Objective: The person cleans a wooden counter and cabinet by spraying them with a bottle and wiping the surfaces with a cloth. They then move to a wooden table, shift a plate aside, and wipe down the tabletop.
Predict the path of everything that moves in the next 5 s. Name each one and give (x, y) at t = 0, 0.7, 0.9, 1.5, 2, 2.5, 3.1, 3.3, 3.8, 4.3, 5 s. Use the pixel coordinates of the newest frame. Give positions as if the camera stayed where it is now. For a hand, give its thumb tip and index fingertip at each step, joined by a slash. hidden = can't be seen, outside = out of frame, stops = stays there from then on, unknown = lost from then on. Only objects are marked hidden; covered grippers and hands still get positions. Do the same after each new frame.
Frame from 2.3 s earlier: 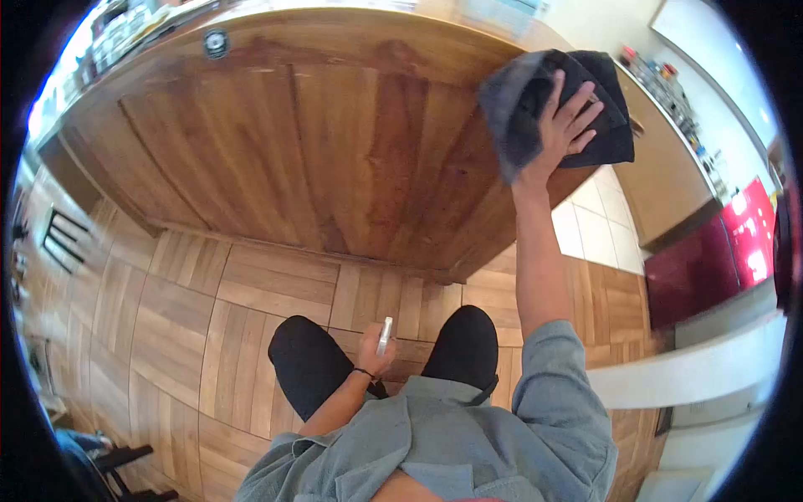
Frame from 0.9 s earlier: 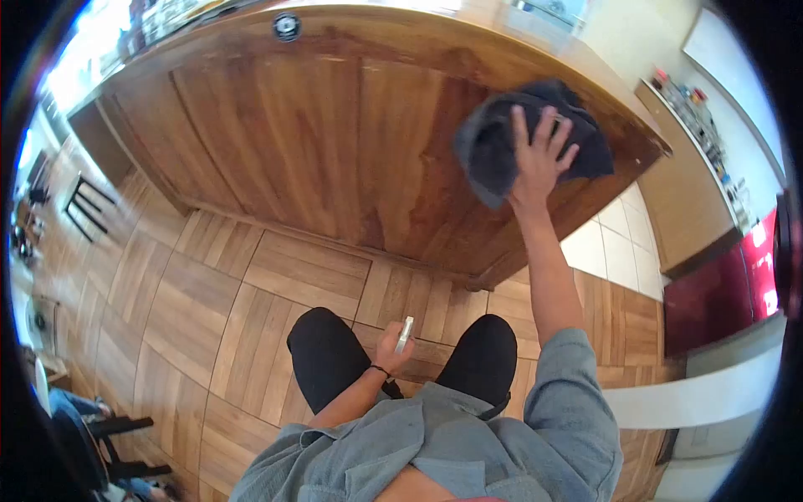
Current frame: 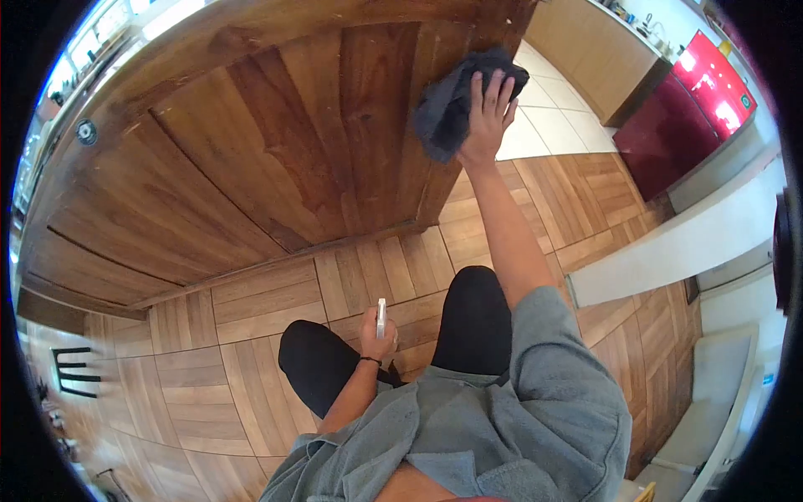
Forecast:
dark gray cloth: (464, 100) (205, 174) (211, 169) (434, 128) (434, 120) (408, 227) (322, 93) (317, 116) (334, 239) (205, 138) (286, 249)
clear spray bottle with white trigger: (381, 323) (376, 326) (374, 326) (376, 322) (379, 320) (385, 336) (383, 320) (379, 322) (370, 336) (371, 321) (364, 338)
left hand: (388, 319)/(383, 314) (381, 323)/(370, 315) (380, 323)/(369, 317) (381, 318)/(375, 314) (385, 315)/(377, 310) (391, 332)/(381, 323) (388, 317)/(378, 309) (383, 319)/(373, 312) (373, 331)/(361, 325) (375, 320)/(364, 313) (368, 335)/(354, 330)
right hand: (443, 112)/(476, 73) (217, 182)/(178, 177) (225, 175)/(187, 170) (419, 139)/(429, 107) (418, 125)/(421, 100) (419, 229)/(398, 226) (308, 119)/(302, 73) (305, 136)/(290, 106) (341, 241)/(318, 243) (207, 170)/(180, 125) (296, 250)/(278, 251)

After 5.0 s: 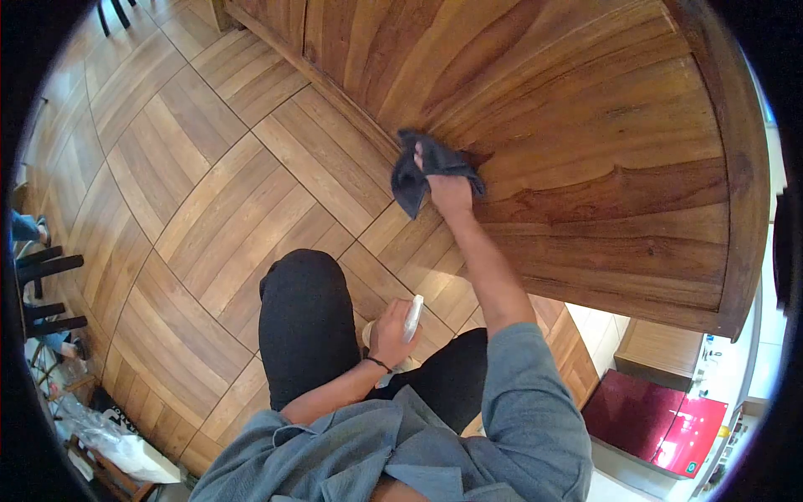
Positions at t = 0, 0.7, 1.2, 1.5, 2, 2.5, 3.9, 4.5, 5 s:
dark gray cloth: (432, 167) (695, 24) (736, 302) (715, 325) (531, 286) (447, 217) (401, 186) (708, 57) (509, 76)
clear spray bottle with white trigger: (412, 323) (422, 303) (419, 298) (413, 294) (424, 325) (401, 337) (329, 134) (322, 135) (315, 121)
left hand: (417, 324)/(413, 307) (423, 308)/(421, 292) (425, 302)/(426, 289) (418, 297)/(418, 283) (432, 327)/(435, 316) (408, 334)/(408, 323) (338, 137)/(344, 129) (332, 136)/(337, 124) (324, 119)/(327, 110)

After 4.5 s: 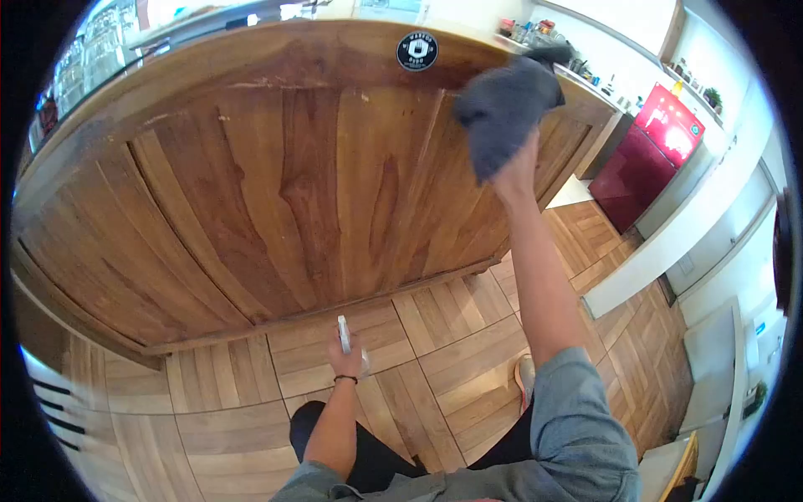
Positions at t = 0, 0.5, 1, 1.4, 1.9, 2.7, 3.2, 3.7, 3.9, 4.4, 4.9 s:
dark gray cloth: (508, 110) (411, 206) (419, 214) (397, 305) (401, 246) (391, 298) (397, 247) (508, 107) (483, 70) (190, 145) (392, 177)
clear spray bottle with white trigger: (349, 344) (341, 343) (321, 380) (334, 389) (327, 381) (317, 375) (320, 365) (323, 358) (313, 369) (287, 395) (283, 392)
left hand: (354, 337)/(346, 329) (344, 337)/(337, 331) (319, 369)/(314, 361) (330, 379)/(323, 369) (325, 371)/(319, 363) (317, 364)/(311, 357) (321, 356)/(315, 350) (317, 345)/(311, 339) (307, 358)/(299, 352) (278, 382)/(270, 379) (280, 382)/(272, 381)
right hand: (490, 121)/(514, 80) (396, 224)/(399, 189) (398, 201)/(403, 173) (396, 308)/(378, 299) (413, 244)/(387, 241) (396, 303)/(384, 291) (401, 251)/(391, 237) (476, 91)/(524, 64) (459, 74)/(501, 48) (208, 161)/(162, 143) (374, 193)/(380, 153)

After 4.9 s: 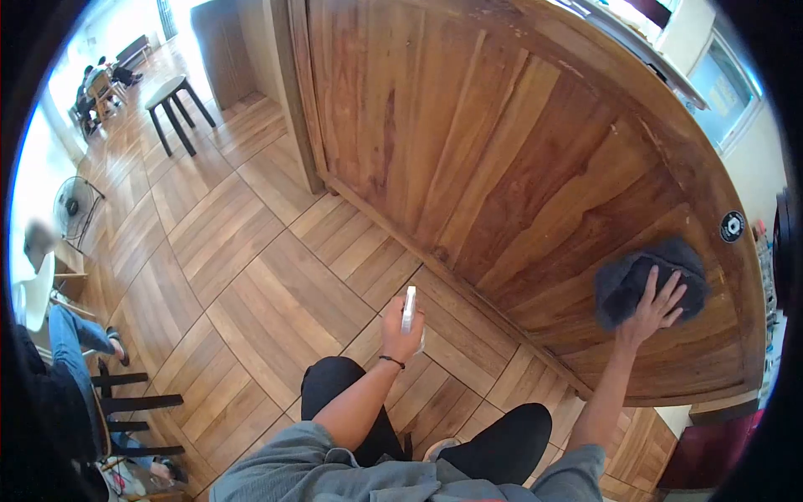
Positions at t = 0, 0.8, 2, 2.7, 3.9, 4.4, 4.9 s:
dark gray cloth: (649, 284) (573, 177) (582, 231) (521, 205) (528, 329) (472, 281) (471, 282)
clear spray bottle with white trigger: (410, 320) (413, 312) (407, 321) (413, 325) (410, 408) (384, 337) (359, 275)
left hand: (418, 312)/(413, 305) (418, 310)/(415, 300) (412, 305)/(411, 295) (414, 309)/(411, 300) (394, 389)/(374, 371) (374, 316)/(355, 297) (365, 274)/(359, 256)
right hand: (628, 279)/(659, 260) (563, 188)/(564, 146) (572, 243)/(568, 212) (518, 216)/(506, 187) (531, 336)/(524, 320) (476, 292)/(466, 272) (476, 293)/(466, 275)

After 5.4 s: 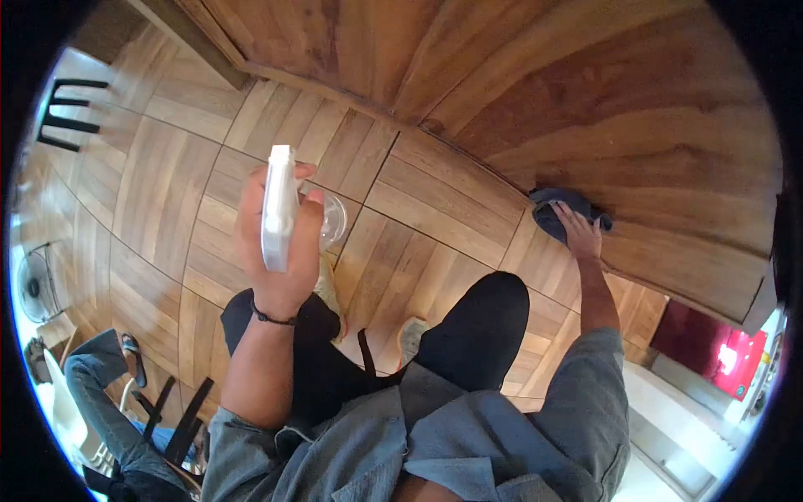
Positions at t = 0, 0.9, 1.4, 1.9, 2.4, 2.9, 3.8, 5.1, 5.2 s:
dark gray cloth: (567, 212) (442, 76) (427, 110) hidden (471, 253) (479, 249) (470, 260) hidden hidden
clear spray bottle with white trigger: (299, 213) (226, 347) (226, 363) (231, 322) (263, 27) (113, 26) (278, 190) (279, 129) (283, 128)
left hand: (310, 201)/(298, 169) (212, 324)/(181, 293) (210, 346)/(177, 317) (217, 295)/(197, 278) outside unknown
right hand: (570, 226)/(556, 204) (456, 92)/(413, 64) (432, 131)/(413, 110) unknown

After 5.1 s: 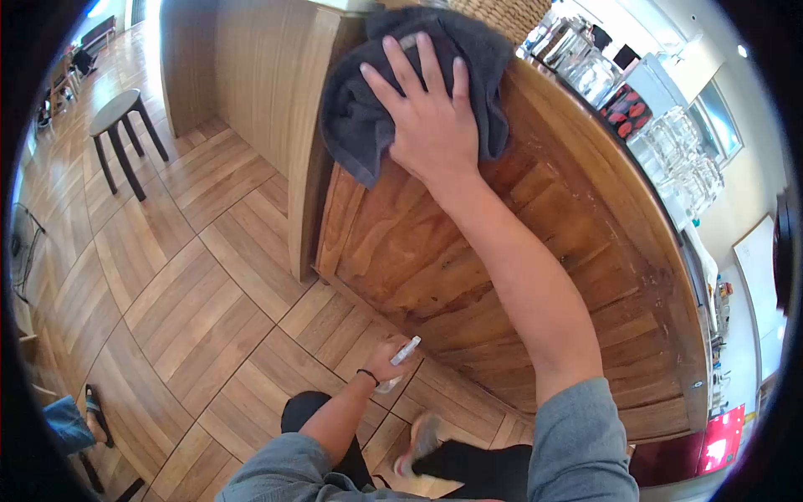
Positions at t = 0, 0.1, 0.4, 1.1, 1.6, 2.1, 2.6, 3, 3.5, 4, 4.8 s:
dark gray cloth: (414, 90) (421, 101) (549, 237) (413, 175) (570, 318) (452, 246) (438, 263) (503, 332) (381, 266) (426, 315) (405, 321)
clear spray bottle with white trigger: (397, 364) (393, 361) (377, 347) (396, 362) (388, 375) (375, 377) (378, 371) (389, 369) (382, 365) (385, 360) (366, 363)
left hand: (410, 362)/(409, 352) (409, 358)/(409, 350) (393, 344)/(393, 337) (412, 362)/(415, 353) (402, 375)/(407, 370) (387, 375)/(388, 364) (389, 371)/(390, 358) (396, 371)/(400, 362) (387, 370)/(386, 354) (389, 364)/(391, 352) (372, 368)/(370, 350)
right hand: (407, 113)/(378, 70) (418, 119)/(390, 78) (517, 248)/(541, 212) (402, 185)/(381, 154) (550, 326)/(563, 302) (439, 256)/(427, 233) (435, 266)/(419, 243) (495, 339)/(485, 320) (383, 272)/(357, 254) (425, 327)/(411, 311) (405, 337)/(407, 335)

